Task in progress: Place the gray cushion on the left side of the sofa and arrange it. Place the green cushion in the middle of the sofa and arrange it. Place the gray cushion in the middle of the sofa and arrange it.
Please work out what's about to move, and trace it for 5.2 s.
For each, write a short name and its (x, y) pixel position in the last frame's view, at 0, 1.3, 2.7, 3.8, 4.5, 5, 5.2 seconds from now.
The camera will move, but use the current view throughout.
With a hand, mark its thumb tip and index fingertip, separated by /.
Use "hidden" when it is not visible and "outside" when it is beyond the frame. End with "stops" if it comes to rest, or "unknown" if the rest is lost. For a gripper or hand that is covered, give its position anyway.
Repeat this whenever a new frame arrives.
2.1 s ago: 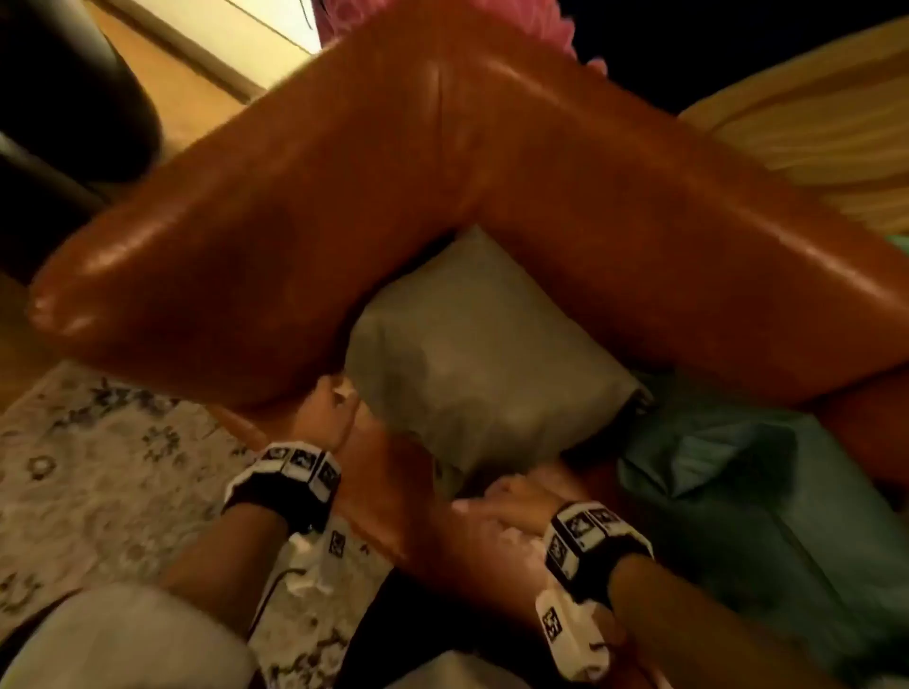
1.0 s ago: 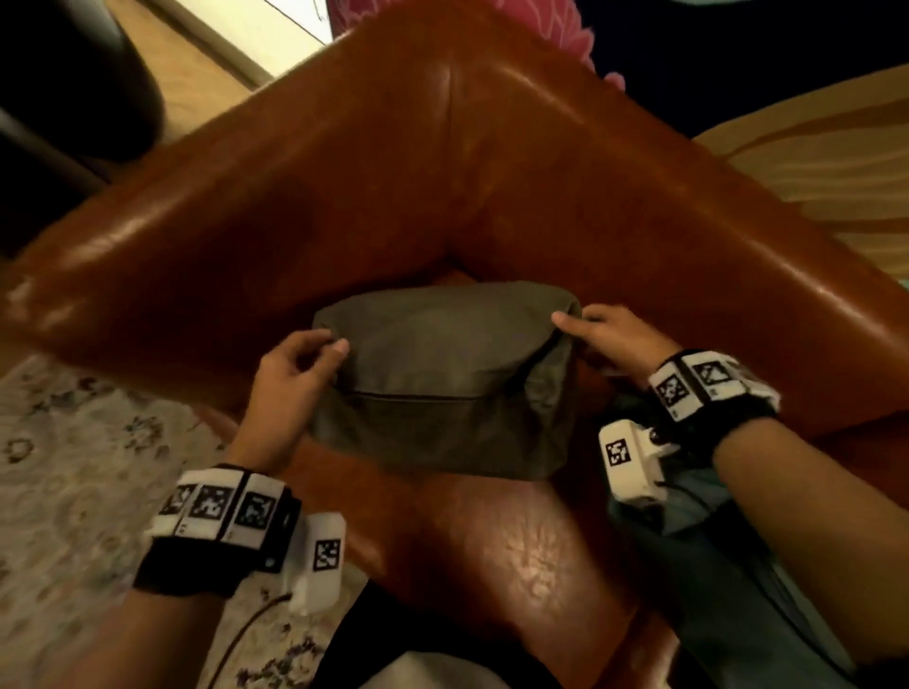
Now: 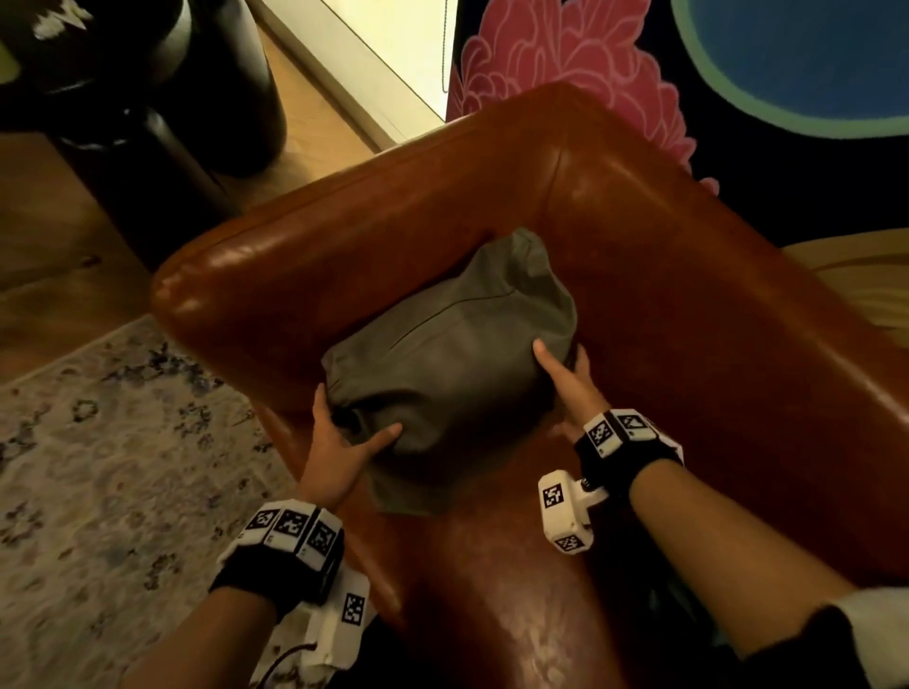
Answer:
gray cushion: (447, 369) (528, 355) (528, 355) (528, 355) hidden hidden hidden
green cushion: (679, 604) (679, 604) (650, 491) (667, 485) (817, 610) stops
left hand: (399, 424)/(327, 377) (766, 629)/(760, 597) (702, 427)/(665, 422) (707, 380)/(694, 331) outside outside outside
right hand: (531, 336)/(569, 341) outside outside outside outside outside outside

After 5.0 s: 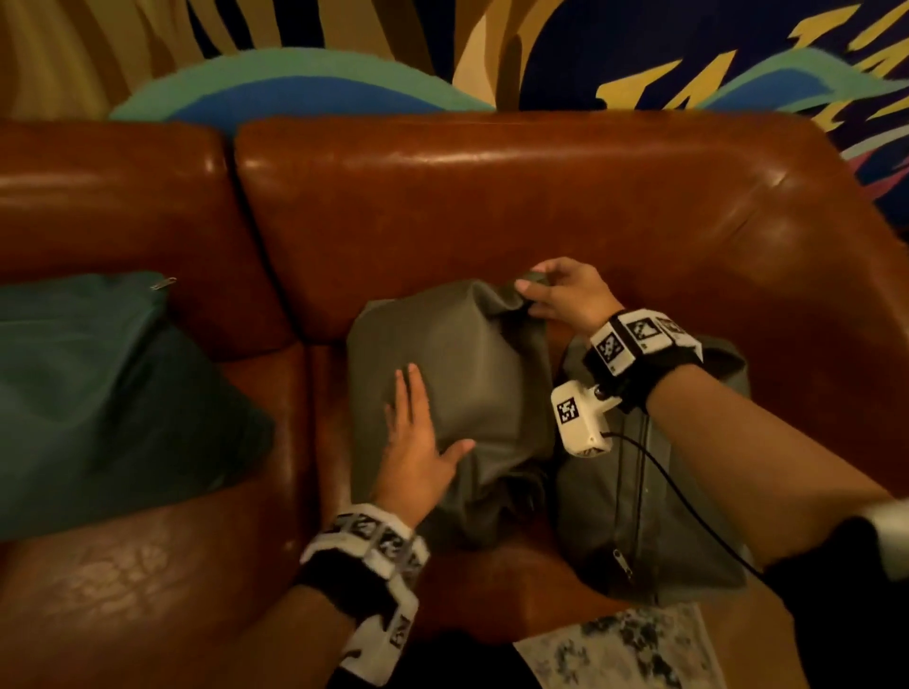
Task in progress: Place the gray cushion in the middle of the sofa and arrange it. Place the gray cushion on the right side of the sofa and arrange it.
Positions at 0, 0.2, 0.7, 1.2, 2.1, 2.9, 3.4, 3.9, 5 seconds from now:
gray cushion: (452, 405) (412, 403) (428, 404) (433, 378) (424, 341) (416, 347) (427, 336) (423, 330) (423, 330)
gray cushion: (653, 490) (653, 490) (653, 490) (653, 490) (653, 490) (653, 490) (653, 490) (653, 490) (811, 486)
left hand: (475, 438)/(406, 362) (366, 425)/(315, 361) (378, 408)/(354, 368) (371, 361)/(328, 336) (361, 373)/(287, 335) (338, 372)/(285, 338) (355, 345)/(304, 321) (496, 572)/(470, 553) (726, 385)/(690, 376)
right hand: (516, 287)/(525, 277) (495, 276)/(492, 255) (473, 381)/(492, 361) (488, 337)/(545, 328) (542, 267)/(512, 302) (496, 291)/(491, 320) (526, 302)/(511, 317) (597, 571)/(617, 527) (887, 571)/(894, 572)

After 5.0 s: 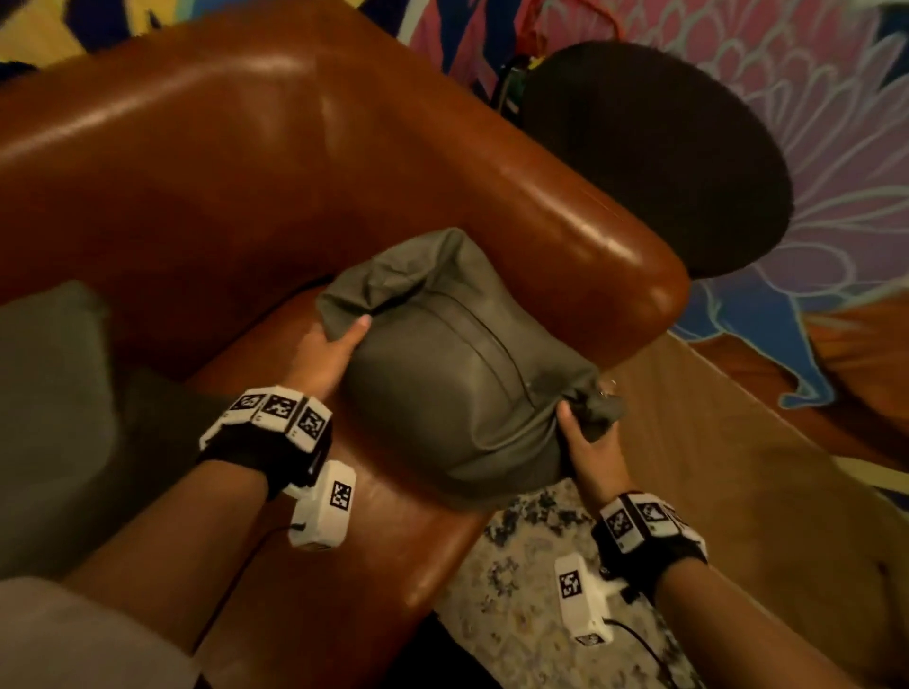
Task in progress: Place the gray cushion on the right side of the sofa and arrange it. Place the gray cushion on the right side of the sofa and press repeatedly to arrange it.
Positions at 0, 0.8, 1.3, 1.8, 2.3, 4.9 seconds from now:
gray cushion: (71, 412) (71, 412) (71, 412) (71, 412) (80, 454) (214, 402)
gray cushion: (457, 372) (424, 329) (413, 331) (413, 331) (413, 331) (469, 375)
left hand: (366, 313)/(348, 318) (364, 297)/(303, 278) (387, 370)/(302, 318) outside outside (256, 123)/(264, 160)
right hand: (555, 396)/(586, 374) (533, 333)/(519, 342) (557, 324)/(617, 293) (97, 390)/(119, 319) (59, 336)/(117, 362) (652, 427)/(626, 435)

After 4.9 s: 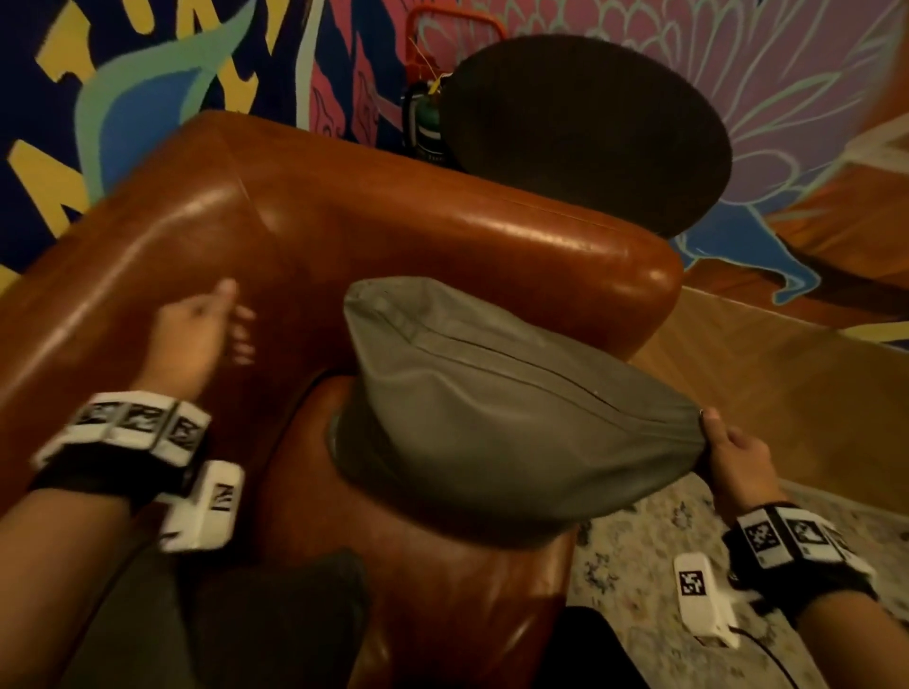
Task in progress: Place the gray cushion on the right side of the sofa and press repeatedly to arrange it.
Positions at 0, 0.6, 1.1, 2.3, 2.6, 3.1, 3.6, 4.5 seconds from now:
gray cushion: (504, 412) (470, 413) (473, 427) (469, 402) (473, 400) (477, 396) (473, 395) (466, 414)
left hand: (230, 282)/(251, 313) (331, 316)/(317, 348) (343, 335)/(313, 316) (416, 443)/(438, 370) (413, 418)/(416, 342) (419, 469)/(456, 407) (418, 334)/(406, 291) (334, 255)/(333, 290)
right hand: (708, 408)/(685, 422) (655, 392)/(650, 410) (644, 414)/(636, 421) (504, 442)/(501, 382) (554, 417)/(558, 362) (521, 501)/(501, 439) (488, 386)/(489, 334) (662, 358)/(655, 380)

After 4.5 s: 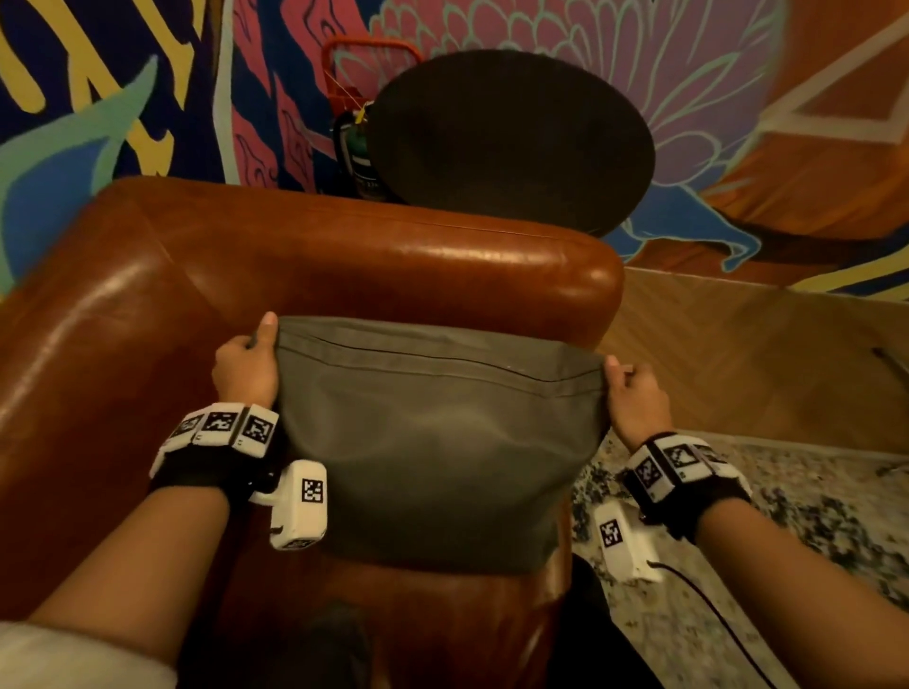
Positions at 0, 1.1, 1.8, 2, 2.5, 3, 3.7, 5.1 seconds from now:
gray cushion: (438, 440) (438, 440) (440, 436) (442, 437) (443, 440) (433, 442) (419, 439) (437, 439)
left hand: (267, 309)/(275, 343) (246, 365)/(261, 378) (282, 308)/(279, 345) (279, 323)/(268, 359) (237, 328)/(242, 374) (232, 343)/(250, 377) (257, 346)/(270, 403) (256, 340)/(250, 367)
right hand: (614, 356)/(612, 377) (595, 407)/(599, 430) (607, 343)/(602, 375) (606, 352)/(621, 387) (623, 362)/(611, 410) (611, 372)/(639, 384) (548, 393)/(558, 360) (623, 365)/(607, 391)

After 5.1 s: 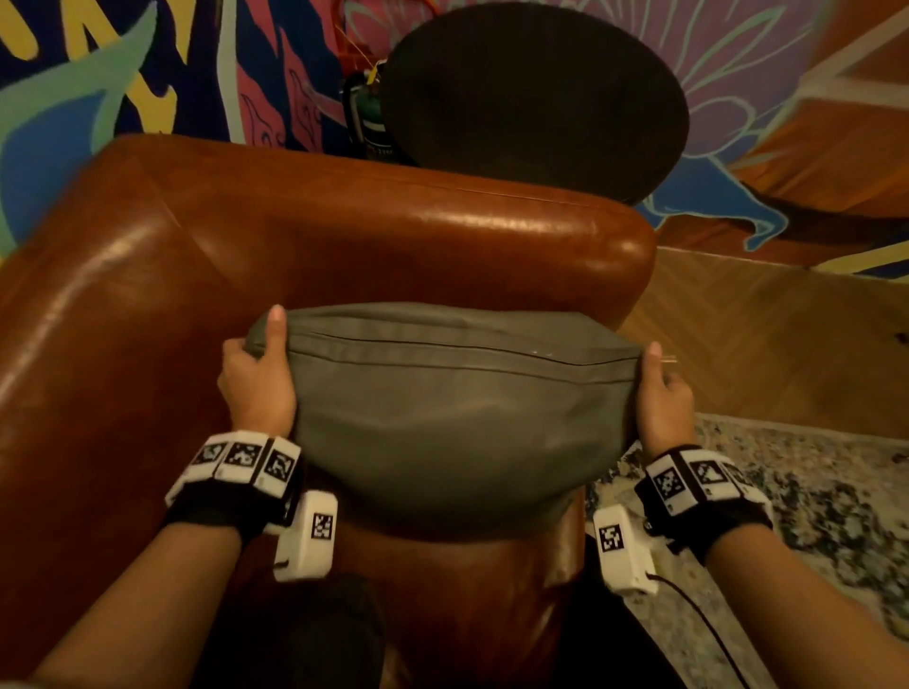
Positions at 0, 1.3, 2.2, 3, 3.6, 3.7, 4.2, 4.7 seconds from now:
left hand: (269, 309)/(263, 338) (302, 334)/(258, 312) (294, 327)/(271, 313) (434, 421)/(428, 360) (298, 296)/(281, 306) (281, 302)/(272, 306) (299, 284)/(289, 310) (277, 291)/(286, 333)
right hand: (656, 342)/(634, 371) (626, 362)/(635, 374) (641, 356)/(665, 340) (471, 422)/(462, 370) (647, 317)/(638, 349) (652, 324)/(639, 356) (650, 324)/(652, 362) (651, 334)/(641, 374)

